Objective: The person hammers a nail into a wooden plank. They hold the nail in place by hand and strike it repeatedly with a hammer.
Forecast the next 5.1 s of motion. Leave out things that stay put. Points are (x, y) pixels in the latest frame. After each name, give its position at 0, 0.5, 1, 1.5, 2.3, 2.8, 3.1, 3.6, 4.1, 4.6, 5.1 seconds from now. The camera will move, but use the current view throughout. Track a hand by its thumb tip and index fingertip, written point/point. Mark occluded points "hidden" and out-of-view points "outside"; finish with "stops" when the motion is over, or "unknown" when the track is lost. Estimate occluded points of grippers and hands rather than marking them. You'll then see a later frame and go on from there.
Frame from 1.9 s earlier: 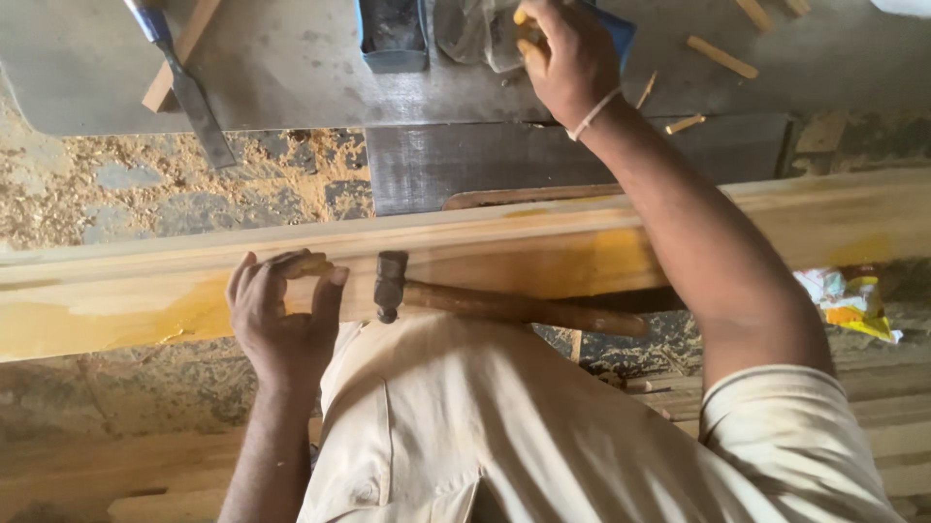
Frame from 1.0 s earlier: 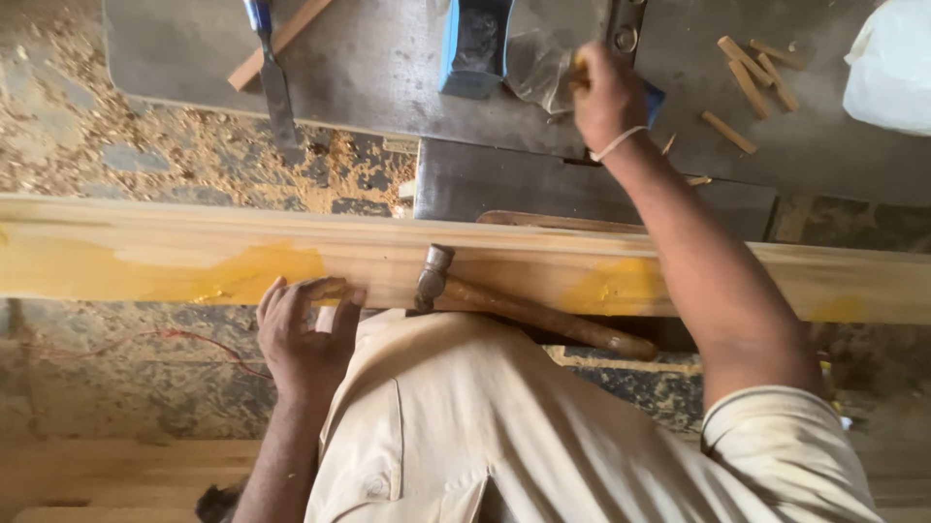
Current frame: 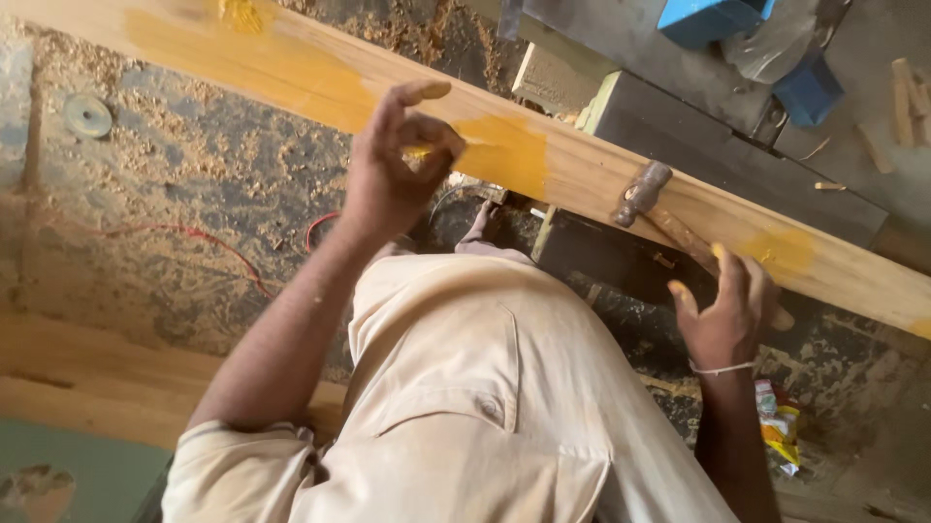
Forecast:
ball-peen hammer with wooden handle: (688, 241) (651, 243) (590, 221) (558, 214) (587, 205) (625, 229) (571, 187) (605, 221) (550, 213) (551, 185) (547, 199)
small metal nail: (465, 145) (488, 139) hidden hidden (486, 145) (486, 145) hidden hidden hidden hidden hidden
left hand: (466, 144)/(461, 127) (486, 137)/(487, 131) (481, 139)/(482, 134) (479, 142)/(476, 114) (424, 84)/(428, 57) (420, 90)/(427, 62) (418, 90)/(429, 64) (416, 93)/(427, 71) (411, 94)/(425, 71) (405, 97)/(419, 75) (407, 84)/(420, 64)
right hand: (678, 284)/(719, 250) (627, 329)/(626, 331) (588, 312)/(628, 270) (583, 302)/(604, 261) (595, 290)/(621, 264) (582, 273)/(607, 251) (577, 270)/(601, 247) (570, 272)/(589, 259) (585, 280)/(604, 275) (573, 277)/(587, 256) (595, 279)/(601, 251)

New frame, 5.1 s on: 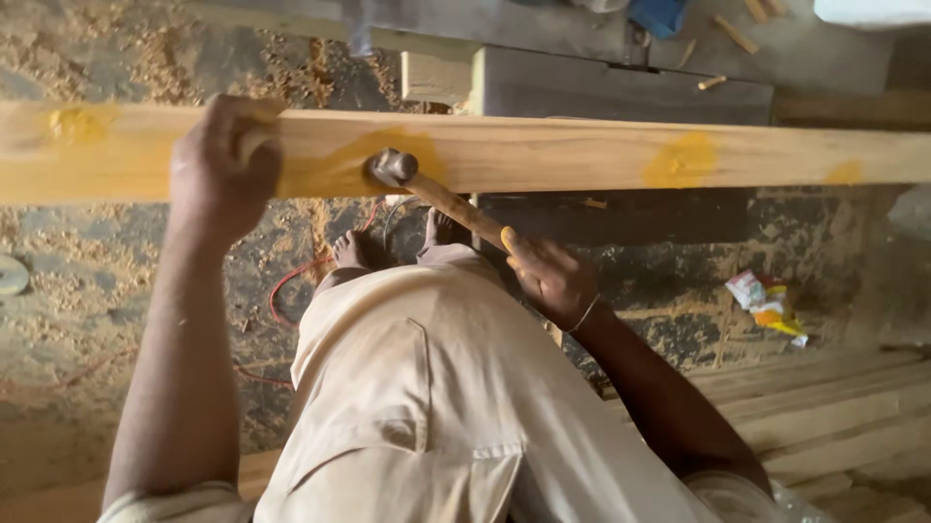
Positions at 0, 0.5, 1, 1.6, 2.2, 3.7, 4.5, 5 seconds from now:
ball-peen hammer with wooden handle: (448, 203) (578, 170) (593, 170) (593, 170) (593, 170) (593, 170) (581, 149) (497, 185)
small metal nail: hidden hidden hidden hidden hidden (448, 266) (340, 157) (339, 160)
left hand: (266, 145)/(271, 121) (274, 181)/(266, 162) (408, 238)/(400, 226) (433, 240)/(426, 231) (409, 250)/(403, 235) (427, 272)/(422, 250) (324, 148)/(326, 145) (327, 154)/(326, 152)
right hand: (524, 260)/(516, 234) (656, 152)/(656, 130) outside outside outside (469, 250)/(464, 211) (605, 193)/(615, 186) (508, 252)/(516, 225)

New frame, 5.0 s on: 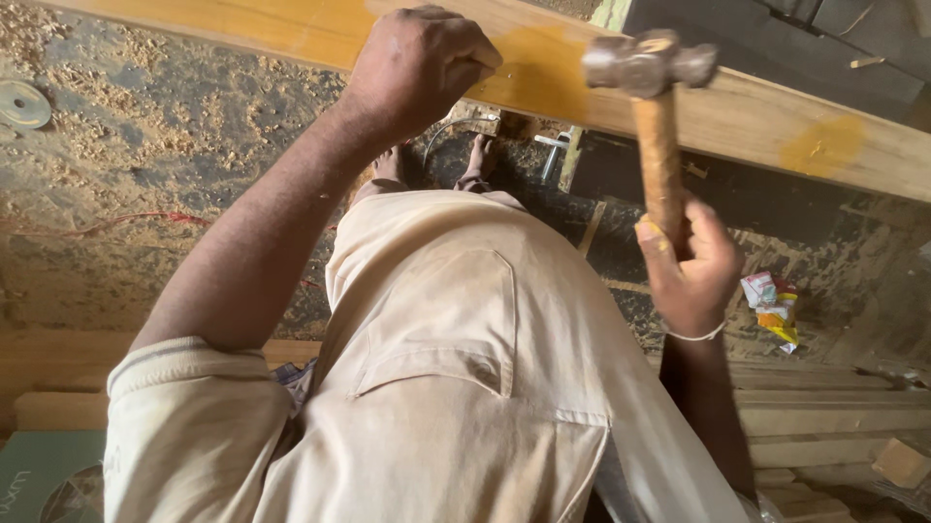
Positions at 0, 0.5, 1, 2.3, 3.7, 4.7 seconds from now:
ball-peen hammer with wooden handle: (658, 145) (577, 141) (584, 136) (669, 161) (535, 131) (860, 242)
left hand: (487, 61)/(485, 59) (478, 67)/(473, 30) (477, 61)/(471, 34) (431, 8)/outside (389, 19)/outside (605, 266)/(634, 234)
right hand: (645, 222)/(662, 195) (603, 207)/(629, 156) (604, 204)/(634, 160) (618, 192)/(647, 170) (576, 192)/(595, 154) (836, 289)/(887, 272)

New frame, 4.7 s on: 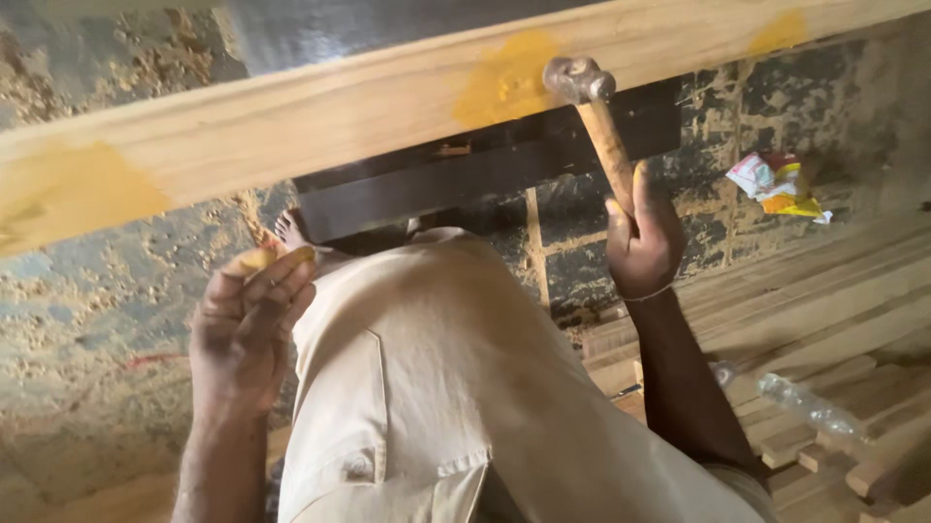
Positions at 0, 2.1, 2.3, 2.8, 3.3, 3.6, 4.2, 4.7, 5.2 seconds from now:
ball-peen hammer with wooden handle: (605, 145) outside (616, 4) (626, 3) (330, 174) (228, 157) (73, 158) (21, 174) outside
small metal nail: hidden hidden hidden hidden hidden outside outside (2, 185) (4, 183)
left hand: (280, 293)/(267, 256) outside outside outside (22, 287)/(35, 282) outside outside (2, 196)/(11, 206) (2, 195)/(15, 203)
right hand: (617, 204)/(642, 167) (626, 45)/outside (627, 40)/outside (657, 63)/(679, 25) (373, 220)/(364, 176) (282, 212)/(262, 167) (152, 203)/(88, 163) (120, 203)/(9, 183) (99, 204)/outside

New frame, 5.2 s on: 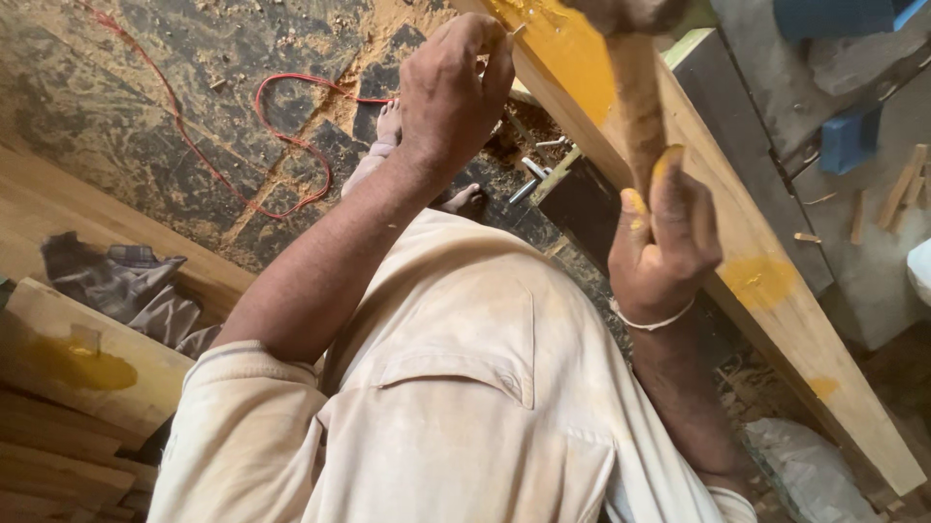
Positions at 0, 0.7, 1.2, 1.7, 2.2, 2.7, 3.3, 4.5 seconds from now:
ball-peen hammer with wooden handle: (640, 99) (631, 96) (644, 102) (589, 94) (637, 82) (629, 135) (628, 84) (603, 87)
right hand: (631, 191)/(674, 149) (631, 192)/(668, 150) (635, 183)/(678, 150) (601, 183)/(630, 136) (640, 187)/(673, 147) (628, 219)/(660, 171) (632, 195)/(667, 139) (629, 182)/(649, 136)

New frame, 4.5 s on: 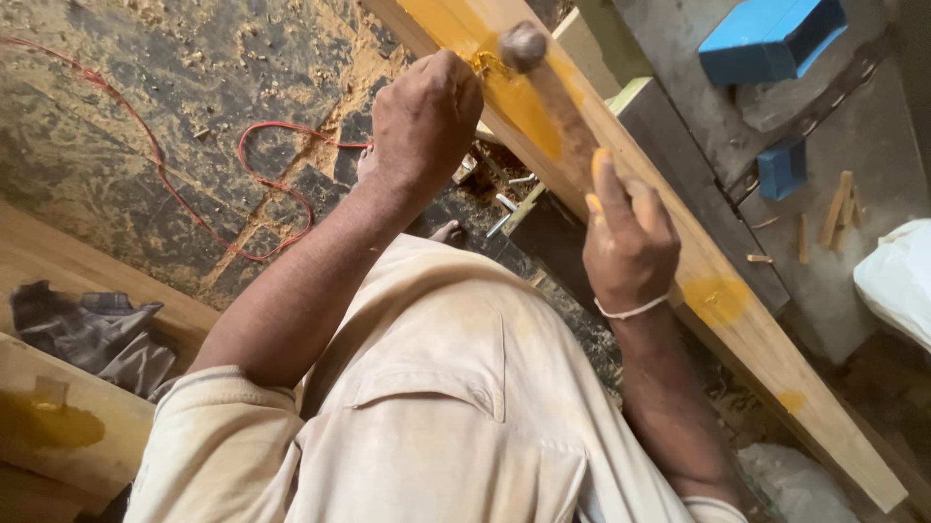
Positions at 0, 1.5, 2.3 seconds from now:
ball-peen hammer with wooden handle: (564, 116) (574, 129) (600, 183)
left hand: (465, 66)/(459, 89) (490, 71)/(470, 82) (446, 71)/(442, 84)
right hand: (595, 201)/(607, 158) (591, 204)/(613, 166) (592, 261)/(628, 214)

